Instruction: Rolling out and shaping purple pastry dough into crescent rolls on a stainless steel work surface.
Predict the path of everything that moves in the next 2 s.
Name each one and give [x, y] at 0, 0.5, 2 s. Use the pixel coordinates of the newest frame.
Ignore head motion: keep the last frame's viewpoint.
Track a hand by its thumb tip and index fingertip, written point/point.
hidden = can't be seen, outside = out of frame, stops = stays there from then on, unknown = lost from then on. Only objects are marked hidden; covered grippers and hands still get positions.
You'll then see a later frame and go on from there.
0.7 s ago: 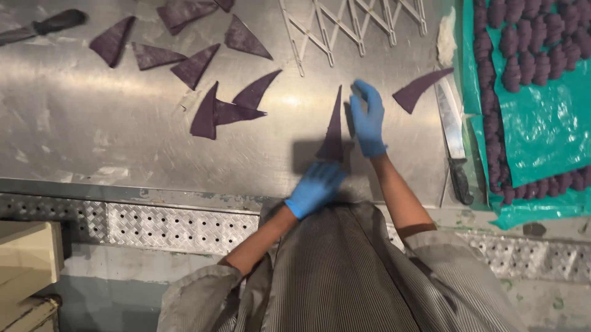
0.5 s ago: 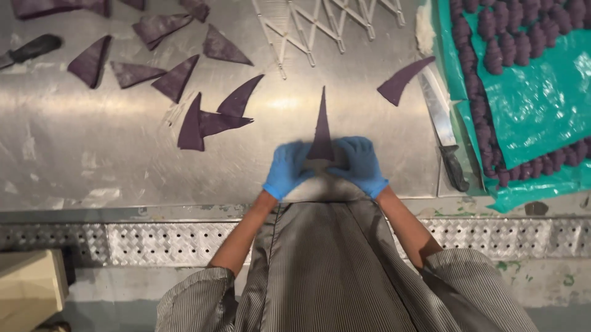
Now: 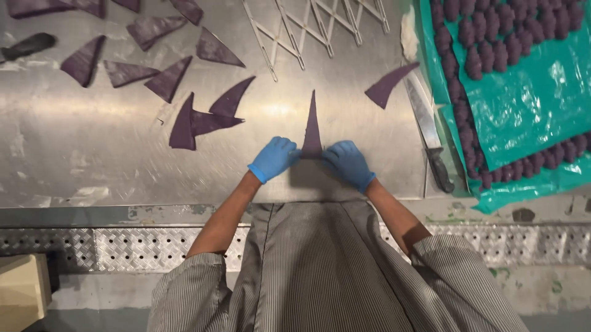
purple dough triangle: [311, 133] [303, 122] [299, 117]
left hand: [296, 155]/[297, 149] [297, 142]/[294, 133] [297, 137]/[295, 129]
right hand: [323, 160]/[324, 152] [309, 145]/[315, 142] [302, 147]/[305, 141]

